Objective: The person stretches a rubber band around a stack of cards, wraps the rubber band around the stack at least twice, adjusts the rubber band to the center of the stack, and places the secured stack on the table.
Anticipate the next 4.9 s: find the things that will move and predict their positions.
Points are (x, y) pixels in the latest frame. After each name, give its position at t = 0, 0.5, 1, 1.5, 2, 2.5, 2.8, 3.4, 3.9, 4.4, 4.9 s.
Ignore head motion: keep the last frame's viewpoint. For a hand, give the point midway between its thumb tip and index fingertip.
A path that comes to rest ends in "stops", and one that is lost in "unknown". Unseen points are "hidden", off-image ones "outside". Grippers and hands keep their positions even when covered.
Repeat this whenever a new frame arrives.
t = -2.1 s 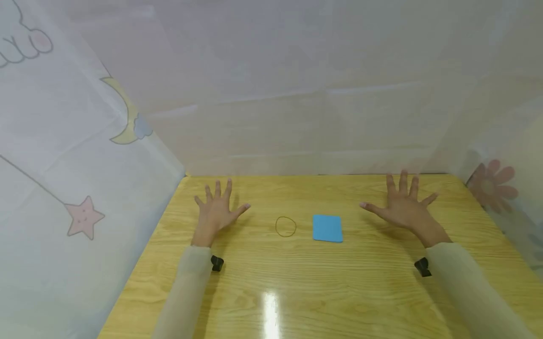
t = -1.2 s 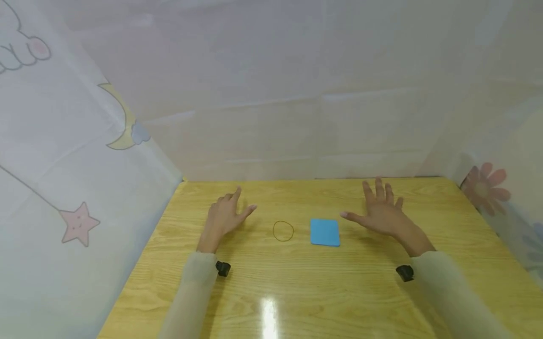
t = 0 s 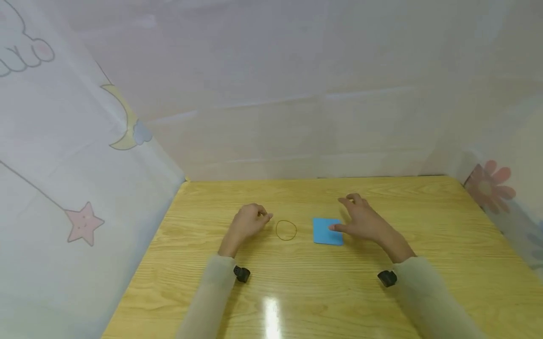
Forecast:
left hand: (276, 218) (282, 217) (288, 217) (288, 222) (287, 223) (287, 224) (288, 225) (288, 225) (288, 226) (288, 225) (288, 221)
right hand: (340, 214) (336, 227) (333, 231) (332, 231) (333, 233) (334, 234) (334, 234) (333, 233) (333, 228) (341, 228) (342, 227)

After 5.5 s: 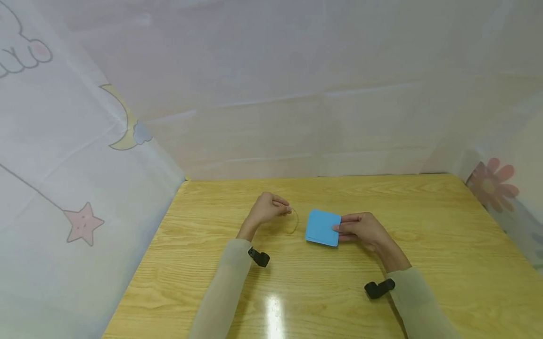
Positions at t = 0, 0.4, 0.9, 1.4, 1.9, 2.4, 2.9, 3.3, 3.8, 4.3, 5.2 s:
stack of blue cards: (323, 229) (324, 228) (323, 228) (314, 229) (313, 226) (316, 218) (319, 213) (322, 211) (325, 208) (327, 206) (323, 213)
yellow rubber band: (291, 220) (295, 216) (295, 215) (300, 212) (304, 213) (307, 210) (310, 209) (314, 210) (322, 209) (328, 207) (316, 210)
left hand: (296, 208) (299, 206) (299, 204) (303, 203) (306, 211) (309, 218) (311, 224) (316, 237) (318, 237) (320, 226) (314, 220)
right hand: (344, 225) (343, 227) (340, 228) (334, 225) (330, 224) (334, 217) (337, 213) (339, 211) (345, 209) (346, 208) (342, 211)

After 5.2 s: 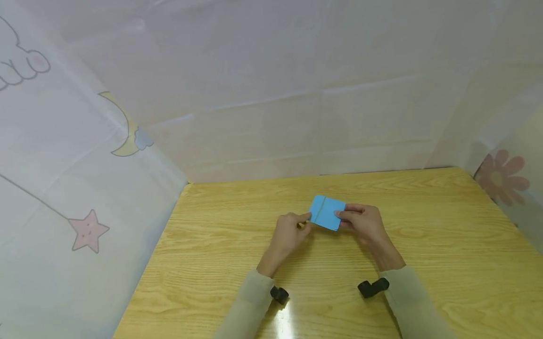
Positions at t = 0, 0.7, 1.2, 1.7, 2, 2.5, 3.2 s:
stack of blue cards: (327, 213) (327, 211) (322, 214) (318, 218) (319, 214) (317, 218) (318, 224)
yellow rubber band: (319, 210) (316, 207) (312, 207) (310, 211) (310, 207) (306, 213) (307, 220)
left hand: (317, 220) (315, 214) (312, 212) (312, 210) (315, 208) (316, 202) (317, 208)
right hand: (346, 210) (346, 208) (340, 212) (336, 217) (336, 214) (335, 218) (335, 223)

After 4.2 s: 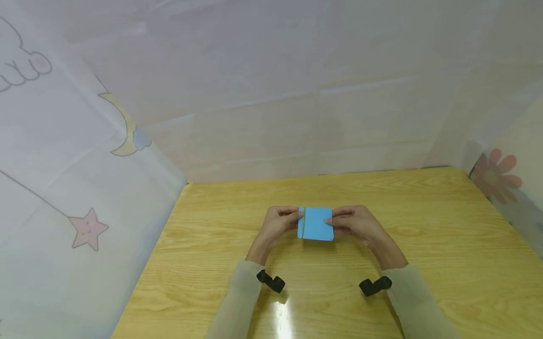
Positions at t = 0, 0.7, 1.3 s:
yellow rubber band: (304, 222) (303, 222) (307, 212)
right hand: (333, 220) (335, 217) (340, 211)

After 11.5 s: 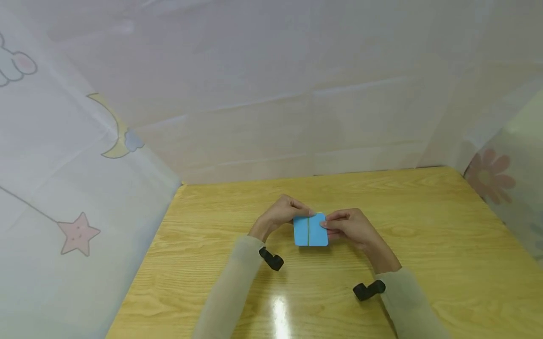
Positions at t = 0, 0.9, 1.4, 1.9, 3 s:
stack of blue cards: (311, 230) (314, 228) (315, 229) (316, 225) (318, 217)
yellow rubber band: (308, 231) (312, 228) (312, 230) (314, 225) (316, 216)
left hand: (319, 214) (317, 212) (323, 214) (314, 209) (319, 228)
right hand: (328, 224) (332, 222) (331, 223) (333, 220) (338, 213)

